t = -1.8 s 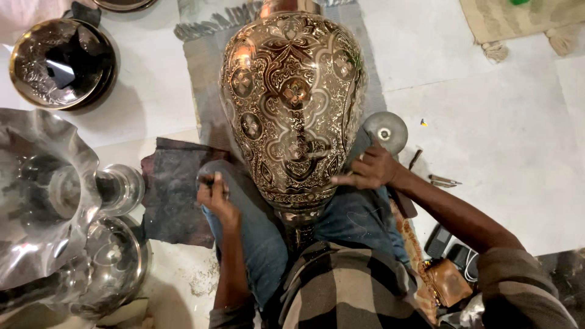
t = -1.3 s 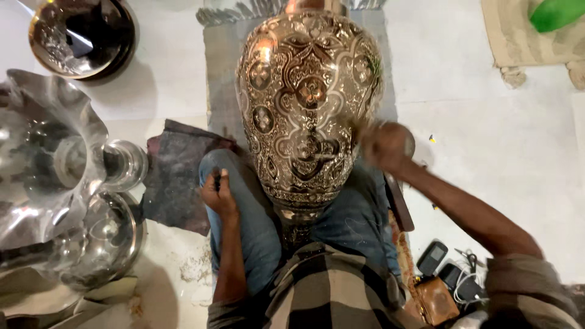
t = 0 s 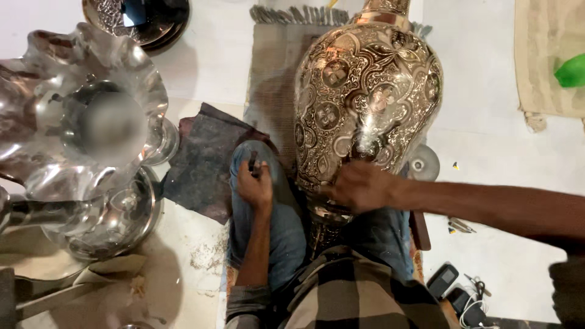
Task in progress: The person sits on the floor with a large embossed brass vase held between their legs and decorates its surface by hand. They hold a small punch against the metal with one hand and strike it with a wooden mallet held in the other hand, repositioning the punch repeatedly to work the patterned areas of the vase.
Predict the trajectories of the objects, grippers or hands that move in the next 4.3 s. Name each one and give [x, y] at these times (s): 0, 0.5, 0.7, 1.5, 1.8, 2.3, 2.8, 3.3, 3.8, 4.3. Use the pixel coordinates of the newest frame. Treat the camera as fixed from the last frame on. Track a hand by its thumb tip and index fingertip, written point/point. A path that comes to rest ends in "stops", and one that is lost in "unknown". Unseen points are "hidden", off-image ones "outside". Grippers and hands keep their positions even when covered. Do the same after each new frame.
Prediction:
small dark metal punch: [253, 165] [241, 218] [221, 218] [339, 106] [342, 91] [355, 84] [352, 91] [351, 113] stops
wooden mallet stick: [420, 224] [420, 224] [420, 224] [420, 224] [420, 224] [435, 184] [449, 82] [436, 53] [429, 71] [383, 58]
left hand: [264, 159]/[255, 162] [255, 207]/[236, 205] [232, 211]/[224, 206] [355, 122]/[346, 95] [361, 110]/[352, 80] [375, 96]/[364, 75] [366, 95]/[356, 80] [354, 107]/[347, 91] [353, 107]/[355, 94] [359, 102]/[357, 90]
right hand: [338, 157]/[317, 148] [377, 133]/[361, 126] [387, 165]/[367, 164] [424, 209]/[436, 203] [398, 224]/[414, 211] [396, 224]/[400, 218] [434, 162]/[440, 140] [452, 113]/[456, 87] [414, 104]/[423, 73] [419, 100]/[421, 70]

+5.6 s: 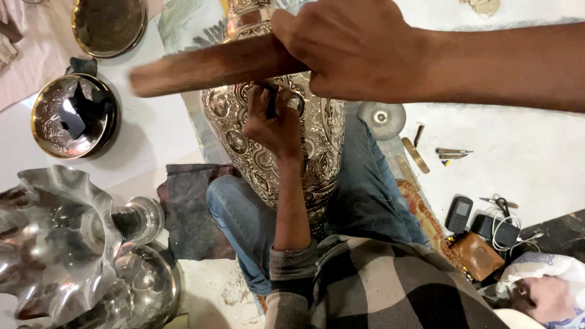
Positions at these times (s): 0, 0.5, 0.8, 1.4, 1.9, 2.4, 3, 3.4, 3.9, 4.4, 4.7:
small dark metal punch: [271, 99] [274, 95] [274, 94] [289, 78] [301, 57] [311, 53] [318, 51] [322, 50] [328, 52] [335, 58] [339, 65]
wooden mallet stick: [224, 64] [256, 59] [231, 56] [280, 51] outside outside outside outside outside [355, 30] [374, 24]
left hand: [276, 87]/[269, 78] [272, 86]/[271, 78] [280, 82]/[277, 74] [292, 86]/[290, 66] [302, 75]/[299, 55] [308, 80]/[313, 50] [313, 75]/[316, 64] [319, 75]/[319, 62] [320, 74]/[326, 61] [318, 77]/[327, 75] [319, 80]/[332, 77]
right hand: [332, 68]/[319, 36] [337, 70]/[326, 37] [344, 75]/[336, 42] [362, 60]/[356, 28] [381, 53]/[380, 28] [383, 54]/[390, 27] [395, 53]/[399, 32] [398, 58]/[402, 39] [400, 68]/[404, 47] [395, 89]/[398, 72] [396, 97]/[401, 83]

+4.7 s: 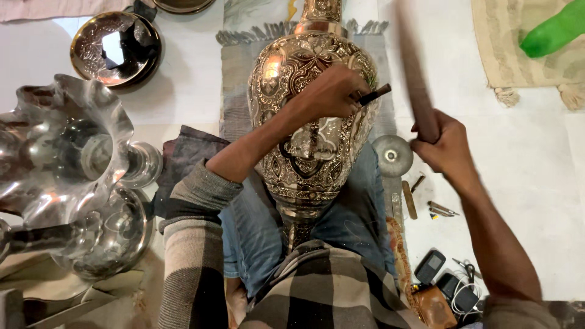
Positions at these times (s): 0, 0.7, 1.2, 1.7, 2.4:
small dark metal punch: [374, 95] [372, 99] [370, 105] [365, 113] [360, 118]
wooden mallet stick: [416, 73] [434, 72] [427, 85] [403, 109] [391, 125]
left hand: [353, 101]/[365, 102] [348, 102]/[359, 104] [346, 105]/[356, 107] [343, 113]/[355, 113] [339, 117]/[352, 119]
right hand: [414, 140]/[422, 129] [409, 146]/[414, 133] [402, 155]/[407, 141] [387, 164]/[395, 155] [376, 177]/[385, 170]

